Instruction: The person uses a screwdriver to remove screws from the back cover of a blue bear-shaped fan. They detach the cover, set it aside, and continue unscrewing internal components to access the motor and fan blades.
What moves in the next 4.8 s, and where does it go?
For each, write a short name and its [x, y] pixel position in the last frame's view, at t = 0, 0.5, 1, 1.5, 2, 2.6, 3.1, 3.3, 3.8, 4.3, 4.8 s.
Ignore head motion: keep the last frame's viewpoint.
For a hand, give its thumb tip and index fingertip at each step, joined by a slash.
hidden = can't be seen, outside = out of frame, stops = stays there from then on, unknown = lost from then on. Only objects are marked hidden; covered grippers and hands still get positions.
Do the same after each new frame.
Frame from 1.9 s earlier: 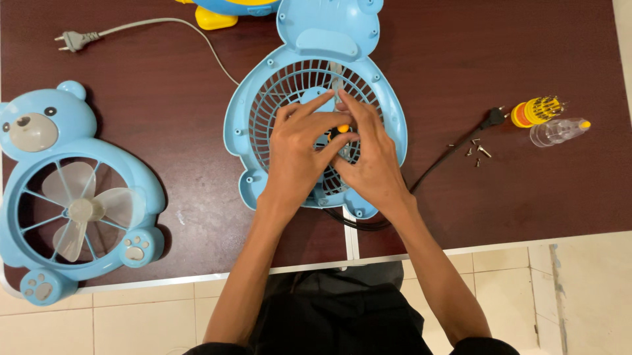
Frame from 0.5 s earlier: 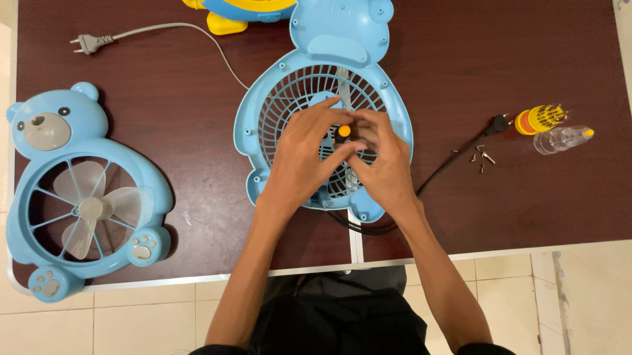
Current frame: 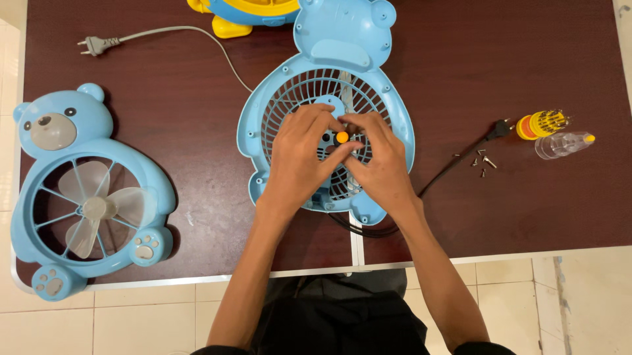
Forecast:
yellow and black screwdriver: [342, 139] [347, 135] [351, 137] [347, 143] [349, 139] [349, 141] [349, 138] [349, 137] [354, 130] [357, 133] [366, 126]
left hand: [355, 146]/[337, 127] [360, 144]/[346, 122] [366, 145]/[355, 125] [358, 153]/[346, 135] [352, 148]/[346, 130] [365, 150]/[348, 135] [365, 148]/[348, 130] [357, 140]/[362, 116] [360, 139]/[360, 118] [334, 131]/[331, 105] [344, 176]/[301, 118]
right hand: [341, 151]/[346, 117] [346, 147]/[351, 106] [343, 149]/[356, 104] [336, 154]/[349, 109] [339, 153]/[351, 104] [342, 150]/[359, 106] [338, 146]/[360, 103] [346, 143]/[362, 96] [352, 139]/[369, 94] [350, 143]/[363, 102] [361, 132]/[374, 98]

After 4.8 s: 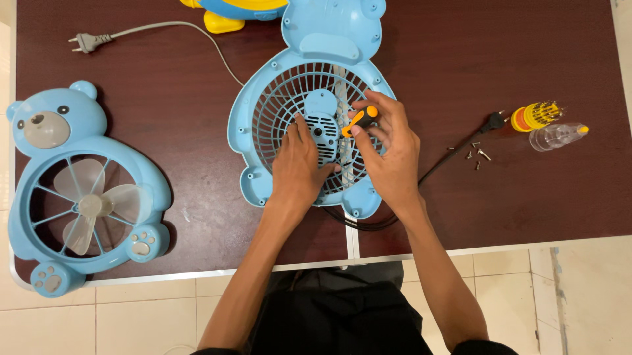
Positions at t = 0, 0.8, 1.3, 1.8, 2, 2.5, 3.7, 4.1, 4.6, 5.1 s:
yellow and black screwdriver: [359, 121] [366, 119] [384, 116] [449, 111] [471, 120] [520, 156] [531, 160] [569, 179] [575, 191] [565, 197]
blue slotted motor cover: [321, 128] [321, 127] [330, 117] [388, 114] [422, 121] [482, 148] [493, 131] [537, 149] [539, 165] [527, 163]
left hand: [339, 173]/[296, 115] [334, 166]/[298, 113] [337, 163]/[307, 94] [372, 164]/[367, 86] [394, 167]/[402, 90] [439, 189]/[472, 107] [446, 149]/[445, 119] [483, 149]/[494, 134] [483, 150]/[490, 142] [470, 140]/[475, 136]
right hand: [355, 128]/[367, 94] [364, 124]/[376, 94] [382, 120]/[395, 88] [433, 132]/[431, 93] [433, 142]/[449, 104] [491, 156]/[503, 140] [503, 147]/[511, 145] [542, 168]/[552, 162] [552, 177]/[561, 168] [556, 182]/[561, 167]

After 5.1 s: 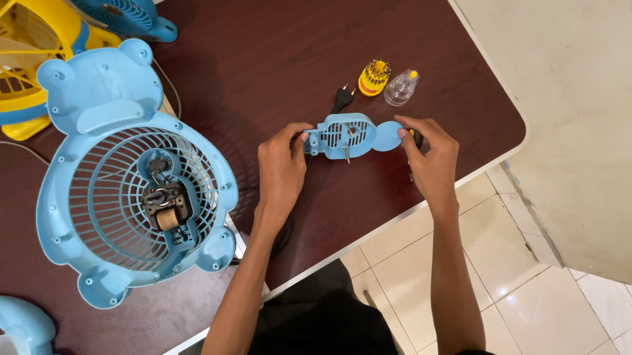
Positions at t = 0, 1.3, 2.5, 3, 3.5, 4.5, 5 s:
yellow and black screwdriver: [415, 143] [394, 123] hidden [380, 140] [362, 136] [274, 176] [89, 238]
blue slotted motor cover: [351, 135] [352, 136] [351, 127] [342, 122] [306, 125] [210, 166] [13, 262]
left hand: [304, 134]/[308, 127] [329, 155]/[325, 126] [329, 151]/[320, 118] [327, 153]/[314, 125] [289, 169]/[295, 149] [212, 224]/[203, 192] [64, 312]/outside
right hand: [401, 132]/[398, 118] [368, 131]/[368, 121] [350, 141]/[359, 141] [355, 133]/[359, 130] [337, 114]/[347, 116] [241, 154]/[243, 132] [45, 249]/[54, 213]

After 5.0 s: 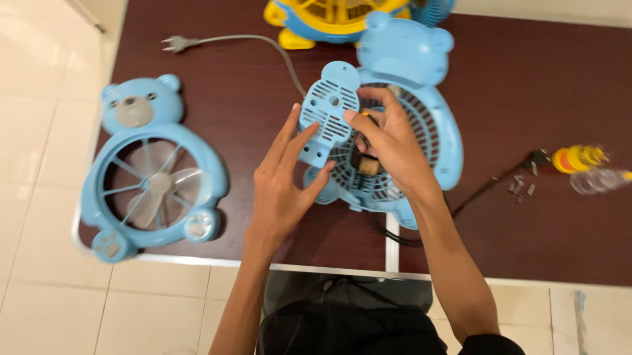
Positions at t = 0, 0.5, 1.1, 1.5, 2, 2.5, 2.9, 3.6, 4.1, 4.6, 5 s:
yellow and black screwdriver: [367, 128] [257, 127] [246, 133] [239, 136] [318, 101] [403, 128] [406, 126] [395, 129] [394, 132] [391, 134] [388, 135]
blue slotted motor cover: [329, 110] [219, 130] [219, 127] [215, 125] [207, 111] stops
blue bear-shaped rear fan housing with grille: [383, 126] [383, 126] [383, 126] [383, 126] [383, 126] [383, 126] [363, 129] stops
left hand: [332, 166]/[316, 124] [240, 175]/[197, 144] [245, 160]/[209, 135] [241, 156]/[210, 135] [277, 131]/[263, 108] [358, 169]/[360, 129] [365, 175]/[361, 132] stops
right hand: [348, 116]/[354, 95] [235, 131]/[242, 110] [232, 136]/[237, 128] [232, 142]/[232, 117] [293, 102]/[291, 94] [392, 112]/[385, 97] [405, 112]/[397, 109] [388, 123]/[386, 117] [381, 137]/[392, 118] [379, 142]/[392, 124] [381, 143]/[389, 125]

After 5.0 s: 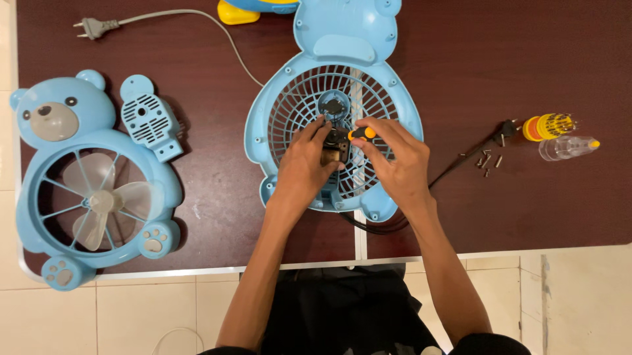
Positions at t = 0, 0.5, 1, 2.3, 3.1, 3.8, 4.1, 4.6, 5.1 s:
yellow and black screwdriver: [360, 133] [357, 135] [350, 135] [344, 138] [348, 139] [351, 138] [352, 138] stops
right hand: [354, 142]/[361, 122] [354, 144]/[359, 124] [347, 143]/[365, 127] [343, 145]/[356, 126] [347, 153]/[351, 129] [349, 138]/[363, 124] [345, 148]/[350, 119] [341, 148]/[359, 118] [350, 138]/[361, 114]

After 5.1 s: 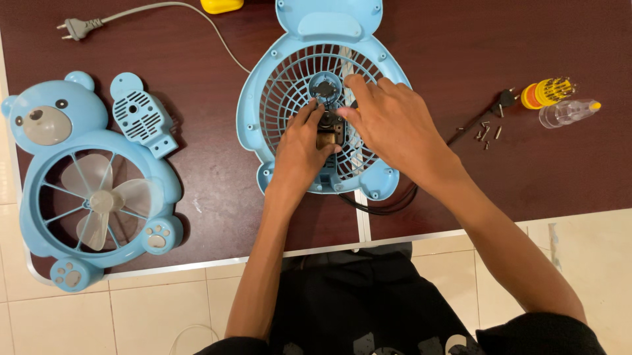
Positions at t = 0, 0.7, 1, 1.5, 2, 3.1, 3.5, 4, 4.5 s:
yellow and black screwdriver: [351, 112] [351, 112] [350, 109] [351, 105] [351, 96] [354, 97] [356, 101] [353, 100] [359, 101]
left hand: [337, 151]/[321, 105] [338, 151]/[321, 105] [337, 153]/[321, 104] [350, 113]/[344, 87] [351, 111]/[347, 82] [354, 110]/[350, 82] [351, 114]/[351, 88] [351, 108]/[343, 90] [354, 110]/[352, 86]
right hand: [347, 117]/[356, 91] [339, 125]/[350, 91] [352, 119]/[349, 98] [360, 104]/[337, 81] [354, 101]/[358, 83] [358, 106]/[361, 80] [348, 106]/[354, 91] [351, 106]/[361, 89] [350, 107]/[367, 89]

